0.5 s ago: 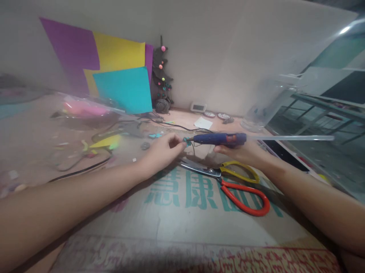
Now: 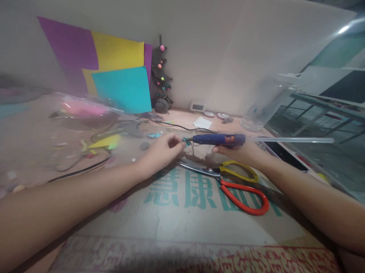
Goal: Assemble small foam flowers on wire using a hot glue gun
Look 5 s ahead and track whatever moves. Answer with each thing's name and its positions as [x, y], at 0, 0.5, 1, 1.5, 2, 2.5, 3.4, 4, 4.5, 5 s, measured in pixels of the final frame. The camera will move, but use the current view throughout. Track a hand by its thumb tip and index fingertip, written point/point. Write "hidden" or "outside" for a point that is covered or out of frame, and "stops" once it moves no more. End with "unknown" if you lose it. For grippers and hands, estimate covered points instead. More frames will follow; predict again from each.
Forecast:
blue hot glue gun: [222, 140] [222, 140] [223, 139] [235, 112] [223, 120] stops
teal foam flower on wire: [186, 141] [186, 141] [186, 140] [187, 142] [188, 143] [190, 142] [194, 146] stops
left hand: [184, 144]/[180, 148] [184, 144]/[180, 148] [185, 143]/[180, 148] [187, 144]/[181, 149] [186, 145]/[181, 149] [187, 145]/[182, 149] [191, 149]/[187, 153] stops
right hand: [210, 149]/[215, 148] [210, 148]/[216, 149] [211, 148]/[216, 149] [225, 120]/[226, 119] [222, 127]/[224, 123] [215, 126]/[215, 123] [196, 145]/[195, 147] [194, 148]/[195, 148] stops

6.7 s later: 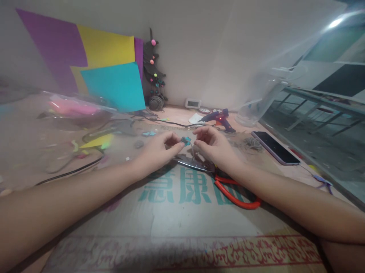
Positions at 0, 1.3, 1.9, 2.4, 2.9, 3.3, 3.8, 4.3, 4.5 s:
right hand: [196, 142]/[194, 135] [195, 142]/[195, 136] [195, 142]/[195, 136] [198, 144]/[201, 140] [195, 137]/[197, 134] [194, 139]/[195, 133] [193, 142]/[194, 133] [195, 140]/[197, 135] [193, 138]/[192, 134]

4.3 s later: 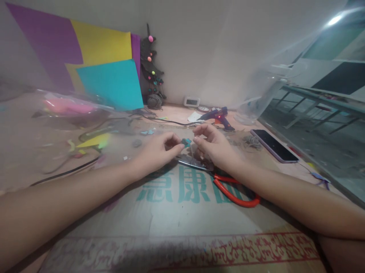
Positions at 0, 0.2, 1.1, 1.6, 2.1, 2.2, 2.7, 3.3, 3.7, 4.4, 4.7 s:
blue hot glue gun: [217, 114] [217, 114] [217, 114] [217, 114] [229, 105] [224, 108] [213, 134] stops
teal foam flower on wire: [186, 143] [186, 141] [185, 139] [185, 139] [183, 135] [180, 134] [177, 129] stops
left hand: [184, 145]/[179, 149] [183, 144]/[179, 148] [182, 143]/[177, 146] [181, 143]/[177, 146] [181, 139]/[176, 143] [179, 138]/[175, 142] [174, 133]/[172, 136] stops
right hand: [193, 139]/[196, 133] [192, 137]/[190, 133] [232, 106]/[236, 115] [218, 124]/[218, 118] [218, 113]/[216, 118] [212, 118]/[210, 120] [199, 142]/[202, 142] [199, 140]/[209, 145] [198, 140]/[208, 146] stops

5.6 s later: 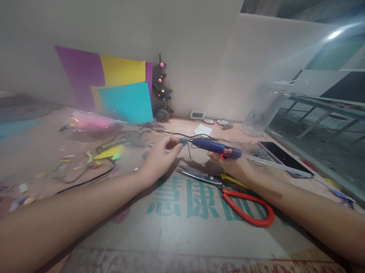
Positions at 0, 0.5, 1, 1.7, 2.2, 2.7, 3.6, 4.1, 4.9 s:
blue hot glue gun: [220, 149] [219, 149] [219, 149] [234, 119] [227, 125] stops
teal foam flower on wire: [184, 141] [184, 141] [183, 140] [186, 146] [187, 147] [186, 145] [195, 152] [190, 149] [189, 149]
left hand: [180, 145]/[178, 147] [181, 145]/[179, 148] [180, 144]/[177, 147] [184, 149]/[181, 152] [186, 149]/[182, 153] [185, 148]/[180, 152] [192, 155]/[191, 157] [188, 152]/[184, 156] [188, 152]/[184, 157]
right hand: [206, 149]/[212, 154] [205, 152]/[213, 157] [206, 151]/[212, 154] [225, 126]/[226, 130] [226, 133]/[225, 130] unknown

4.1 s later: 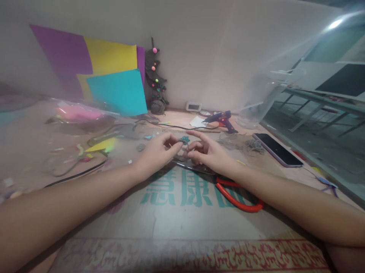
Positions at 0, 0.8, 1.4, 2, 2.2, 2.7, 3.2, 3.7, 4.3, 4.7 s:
right hand: [187, 154]/[185, 134] [193, 146]/[191, 139] [194, 144]/[194, 148] [188, 155]/[194, 144] [191, 151]/[192, 140] [194, 143]/[194, 145] [190, 151]/[191, 144] [193, 147]/[194, 148] [192, 148]/[193, 151] [194, 148]/[192, 146]

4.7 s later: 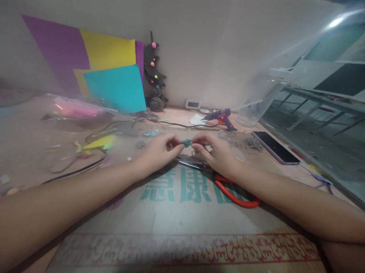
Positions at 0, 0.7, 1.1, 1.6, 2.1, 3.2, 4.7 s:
teal foam flower on wire: [187, 143] [190, 148] [189, 148] [188, 145] [190, 151] [190, 150] [189, 147]
left hand: [184, 146]/[181, 150] [186, 151]/[183, 154] [186, 150]/[183, 154] [185, 148]/[182, 152] [185, 154]/[183, 156] [190, 154]/[192, 152] [186, 148]/[188, 152]

